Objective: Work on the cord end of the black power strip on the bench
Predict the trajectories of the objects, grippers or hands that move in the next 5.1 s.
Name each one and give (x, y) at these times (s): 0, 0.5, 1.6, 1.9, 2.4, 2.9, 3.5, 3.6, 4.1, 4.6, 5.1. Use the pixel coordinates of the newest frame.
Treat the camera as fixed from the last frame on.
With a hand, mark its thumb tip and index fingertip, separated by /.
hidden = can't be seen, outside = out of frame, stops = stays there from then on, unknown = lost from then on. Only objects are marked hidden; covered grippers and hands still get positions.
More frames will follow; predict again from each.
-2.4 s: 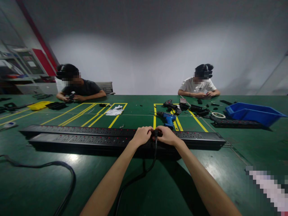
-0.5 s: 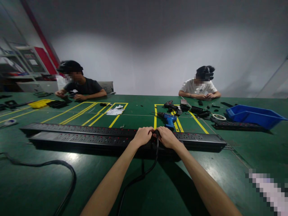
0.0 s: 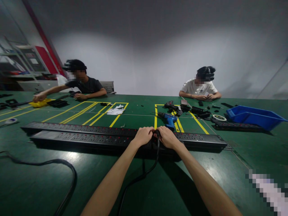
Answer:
black power cord with plug: (158, 133) (159, 132) (162, 134) (170, 137) (179, 146) stops
left hand: (153, 131)/(155, 131) (153, 133)/(155, 131) (153, 132)/(156, 131) (153, 131)/(156, 131) (153, 132)/(156, 132) (153, 132)/(157, 130) (155, 131)/(154, 131) (155, 130)/(154, 131) (156, 131)/(154, 131) (155, 130)/(151, 131) (152, 130)/(149, 131)
right hand: (158, 135)/(157, 133) (157, 133)/(156, 128) (162, 138)/(160, 131) (175, 142)/(168, 136) (189, 150)/(177, 141) (206, 130)/(207, 130) (220, 138)/(221, 137) (220, 138)/(221, 137) (221, 138)/(220, 136) (217, 137)/(216, 136) (216, 136)/(215, 135)

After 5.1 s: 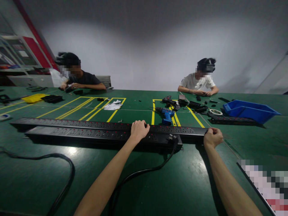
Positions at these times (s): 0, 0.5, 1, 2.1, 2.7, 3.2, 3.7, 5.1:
black power cord with plug: (174, 139) (174, 139) (174, 139) (174, 139) (174, 142) (174, 141) (165, 132) (151, 126)
left hand: (149, 124)/(145, 125) (147, 124)/(144, 125) (147, 124)/(145, 125) (148, 125)/(149, 125) (172, 153)/(185, 146) (171, 146)/(180, 141) (165, 133)/(168, 128) (156, 127)/(155, 122)

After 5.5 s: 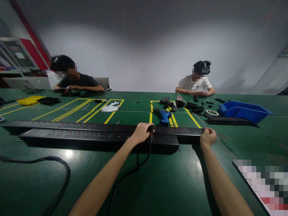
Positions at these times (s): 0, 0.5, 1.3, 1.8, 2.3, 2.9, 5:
left hand: (154, 130)/(154, 125) (154, 130)/(153, 125) (154, 130)/(154, 125) (151, 130)/(150, 125) (150, 131)/(150, 126) (151, 131)/(150, 127) (145, 126)/(146, 127)
right hand: (207, 129)/(205, 129) (207, 130)/(205, 129) (171, 122)/(169, 122) (148, 117)/(150, 122) (142, 114)/(147, 120) (141, 116)/(146, 123) (141, 117)/(144, 120)

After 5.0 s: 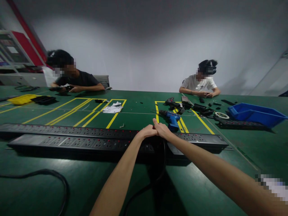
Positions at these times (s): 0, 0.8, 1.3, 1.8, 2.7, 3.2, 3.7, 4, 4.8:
left hand: (157, 133)/(157, 134) (162, 136)/(162, 133) (160, 136)/(163, 132) (163, 138)/(163, 133) (161, 139)/(163, 133) (163, 140)/(164, 133) (161, 137)/(163, 134) (161, 135)/(163, 134) (161, 135)/(162, 133)
right hand: (151, 123)/(154, 125) (168, 136)/(163, 134) (166, 137)/(166, 135) (167, 136)/(164, 133) (169, 134)/(167, 133) stops

